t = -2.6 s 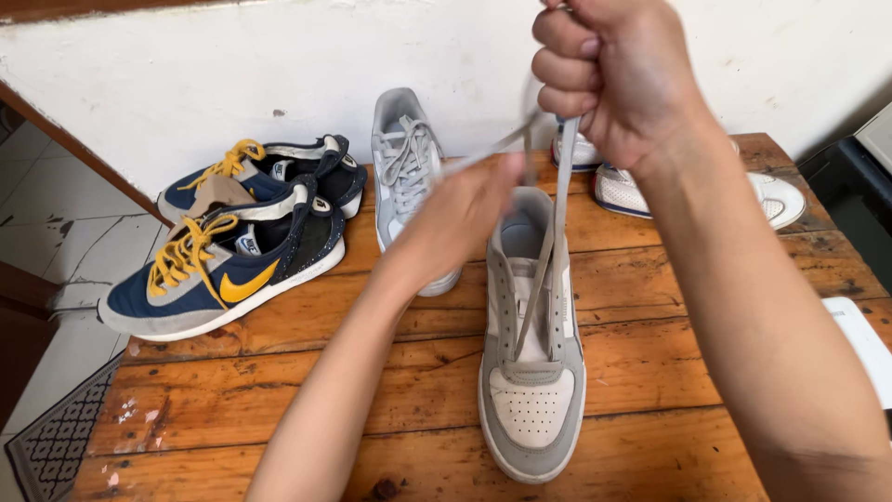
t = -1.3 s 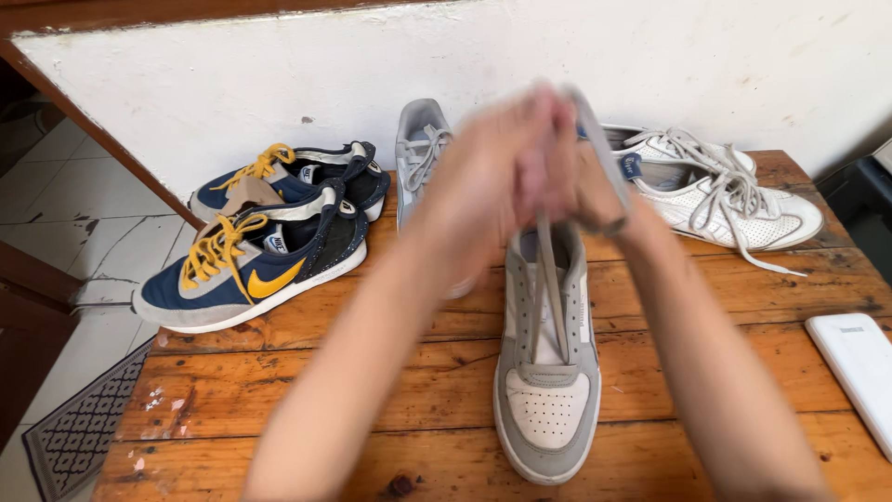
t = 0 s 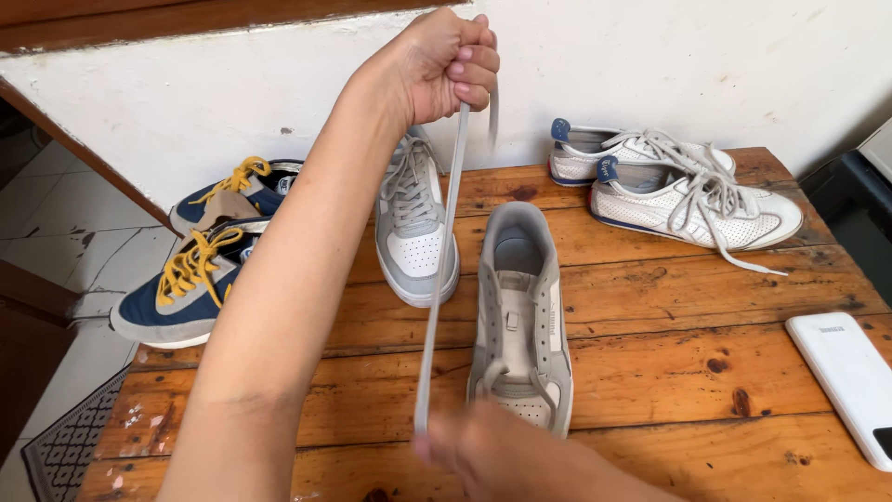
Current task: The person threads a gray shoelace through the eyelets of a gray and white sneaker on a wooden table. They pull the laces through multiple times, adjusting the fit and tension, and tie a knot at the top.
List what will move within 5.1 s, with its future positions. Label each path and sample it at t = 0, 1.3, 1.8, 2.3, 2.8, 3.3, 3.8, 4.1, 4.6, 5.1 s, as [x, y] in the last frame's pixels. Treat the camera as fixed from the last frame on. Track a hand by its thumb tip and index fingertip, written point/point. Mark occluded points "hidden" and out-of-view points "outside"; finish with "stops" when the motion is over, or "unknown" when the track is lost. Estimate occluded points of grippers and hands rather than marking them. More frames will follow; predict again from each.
gray shoelace: [446, 237] [571, 341] [594, 338] [512, 392] [500, 365] [503, 353] [493, 366] [488, 364] [483, 339] [506, 381]
gray and white sneaker: [520, 321] [520, 321] [520, 321] [520, 321] [509, 342] [511, 327] [505, 326] [497, 329] [498, 333] [489, 338]
right hand: [433, 449]/[445, 463] [755, 266]/[726, 265] [824, 228]/[782, 244] [625, 339]/[604, 307] [552, 368]/[549, 357] [562, 353]/[519, 334] [552, 350]/[523, 340] [505, 385]/[509, 358] [520, 330]/[515, 322] [557, 401]/[549, 365]

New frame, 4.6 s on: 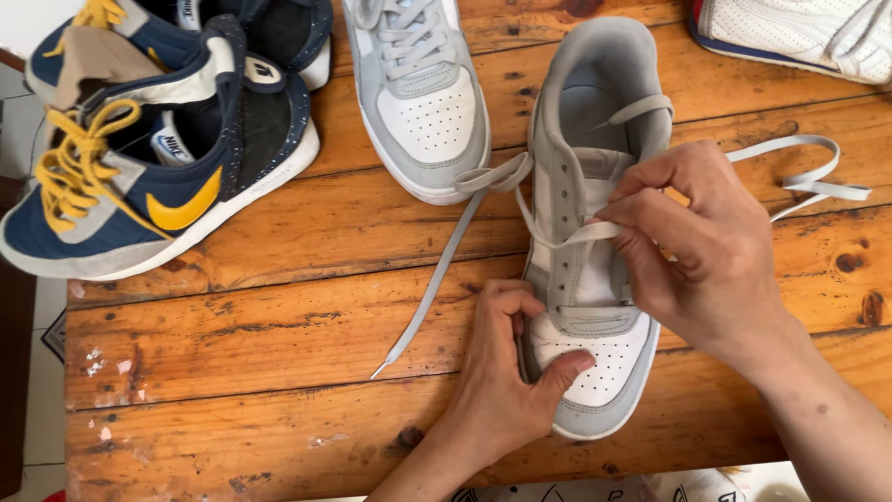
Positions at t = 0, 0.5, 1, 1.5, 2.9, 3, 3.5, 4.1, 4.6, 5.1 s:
gray shoelace: [564, 240] [592, 292] [561, 291] [499, 330] [540, 224] [530, 224] [522, 211] [527, 212] [516, 211] [668, 287]
gray and white sneaker: [592, 234] [601, 261] [658, 338] [658, 338] [620, 234] [620, 233] [614, 233] [613, 233] [615, 234] [633, 242]
left hand: [589, 358]/[535, 306] [569, 303]/[543, 273] [418, 152]/[433, 127] outside/[330, 11] [625, 293]/[632, 272] [627, 290]/[634, 272] [628, 281]/[632, 277] [629, 286]/[638, 282] [614, 266]/[634, 270] [587, 262]/[606, 263]
right hand: [624, 226]/[620, 217] [658, 310]/[651, 263] [640, 57]/outside outside/[377, 126] [680, 303]/[683, 286] [679, 301]/[688, 288] [667, 308]/[676, 299] [669, 308]/[691, 316] [666, 258]/[698, 223] [724, 202]/[696, 197]

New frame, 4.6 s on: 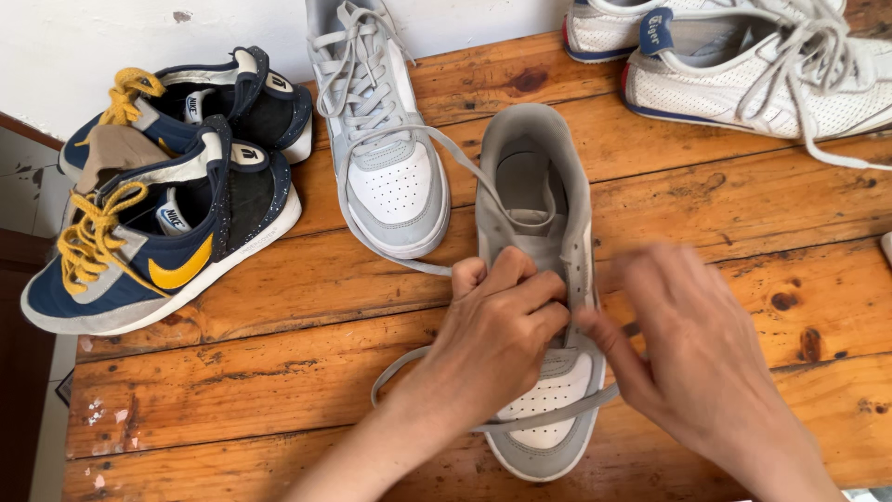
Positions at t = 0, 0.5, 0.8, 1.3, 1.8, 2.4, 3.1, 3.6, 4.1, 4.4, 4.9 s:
gray shoelace: [453, 272] [588, 338] [587, 342] [581, 340] [532, 278] [481, 214] [513, 283] [537, 337] [549, 338] [542, 331] [496, 301]
left hand: [542, 320]/[559, 323] [517, 317]/[532, 317] [510, 295]/[523, 289] [531, 275]/[534, 272] unknown
right hand: [586, 311]/[611, 279] [622, 262]/[596, 259] [615, 259]/[596, 259] [606, 261]/[592, 259] [604, 264]/[589, 259] [596, 255]/[585, 251] [602, 256]/[592, 257] [599, 263]/[585, 257] [592, 262]/[579, 256] [586, 265]/[573, 256] [575, 272]/[549, 250]

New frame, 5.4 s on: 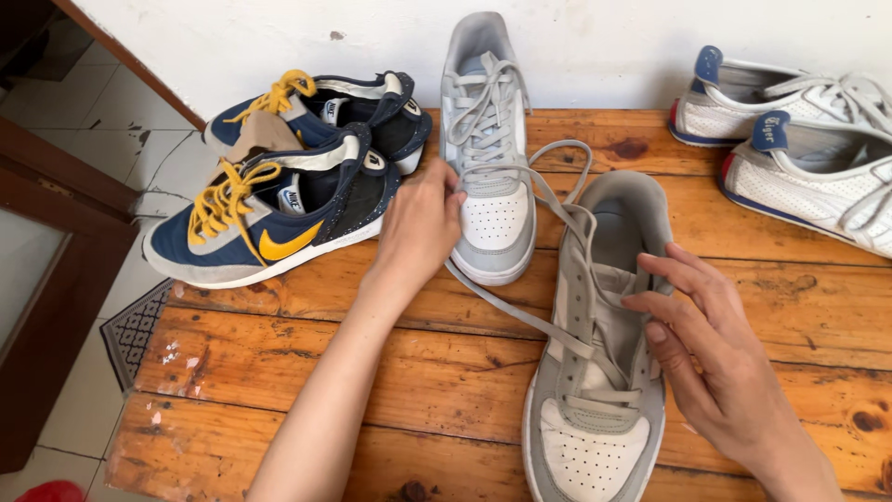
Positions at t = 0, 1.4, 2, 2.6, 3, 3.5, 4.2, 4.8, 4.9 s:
gray shoelace: [557, 332] [538, 363] [541, 359] [550, 391] [546, 389] [560, 391] [581, 382] [597, 374] [599, 373]
left hand: [462, 193]/[450, 182] outside [445, 347]/[484, 325] [529, 397]/[534, 391] [538, 389]/[531, 383] [558, 394]/[549, 387] [554, 364]/[580, 334] [558, 359]/[573, 346] [558, 359]/[573, 346]
right hand: [650, 326]/[630, 304] [524, 465]/[491, 428] outside [614, 416]/[608, 386] [595, 407]/[593, 372] [585, 396]/[586, 372] [618, 395]/[595, 364] [676, 388]/[669, 357] [656, 379]/[651, 352]

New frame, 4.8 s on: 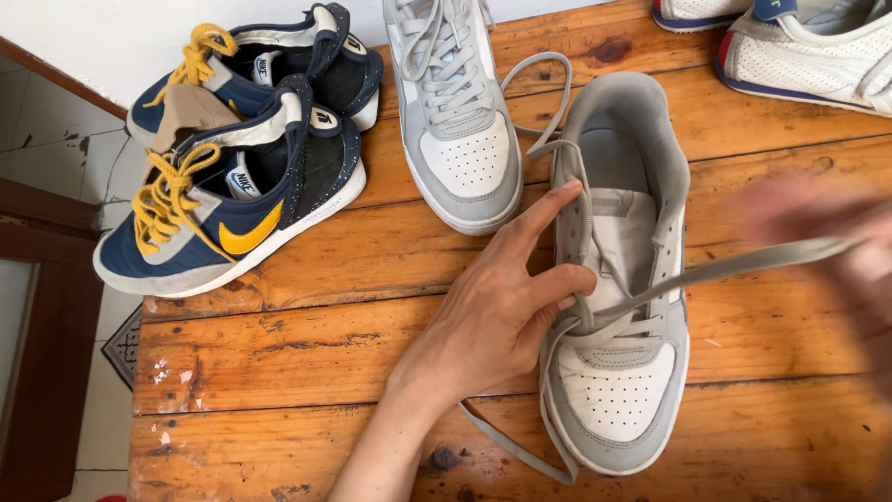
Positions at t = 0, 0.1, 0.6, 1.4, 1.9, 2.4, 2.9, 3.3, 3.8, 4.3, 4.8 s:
gray shoelace: [613, 310] [615, 308] [584, 317] [602, 321] [609, 307] [614, 316] [610, 325] [615, 327] [620, 335] [620, 331] [626, 322]
gray and white sneaker: [617, 276] [620, 273] [618, 272] [614, 276] [615, 279] [615, 280] [619, 282] [624, 281] [631, 280] stops
left hand: [571, 305]/[586, 290] [571, 305]/[586, 290] [569, 302]/[584, 284] [556, 302]/[584, 291] [522, 296]/[581, 294] [536, 298]/[583, 291] [570, 336]/[557, 323] [569, 324]/[565, 325] [585, 345]/[576, 328] [572, 312]/[605, 280] [595, 339]/[603, 315]
right hand: [701, 309]/[689, 278] [679, 304]/[669, 276] [609, 331]/[609, 311] [634, 334]/[619, 303] [657, 296]/[670, 282] [655, 334]/[641, 297] [633, 309]/[635, 287] [649, 296]/[643, 278] [642, 292]/[645, 276] [650, 297]/[666, 292] [673, 326]/[633, 307]

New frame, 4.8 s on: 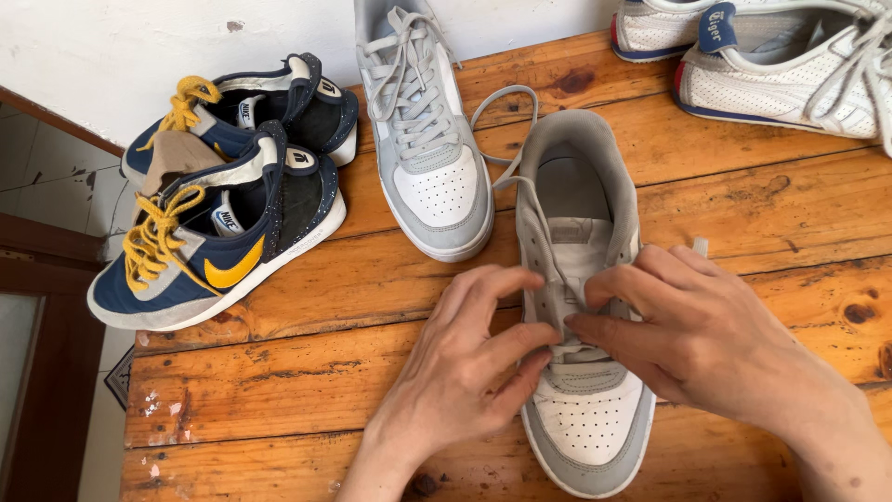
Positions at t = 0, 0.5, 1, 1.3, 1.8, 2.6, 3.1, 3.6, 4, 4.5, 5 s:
gray shoelace: [574, 342] [576, 340] [545, 339] [544, 338] [546, 337] [565, 312] [633, 287] [600, 311] [609, 346] [623, 353] [627, 348]
gray and white sneaker: [584, 304] [583, 302] [569, 294] [568, 295] [564, 296] [573, 302] [582, 302] [586, 293] stops
left hand: [546, 359]/[550, 336] [548, 362]/[551, 339] [518, 351]/[505, 352] [512, 355]/[508, 345] [498, 314]/[552, 258] [527, 330]/[535, 283] [598, 280]/[590, 264] [655, 442]/[661, 421] [595, 312]/[606, 299] [591, 304]/[613, 301] [602, 311]/[611, 307]
right hand: [620, 344]/[581, 327] [617, 357]/[612, 338] [588, 369]/[570, 348] [565, 332]/[560, 306] [562, 325]/[564, 312] [584, 274]/[585, 262] [781, 340]/[760, 317] [679, 335]/[672, 318] [647, 346]/[641, 321] [680, 315]/[662, 274] [650, 319]/[642, 303]

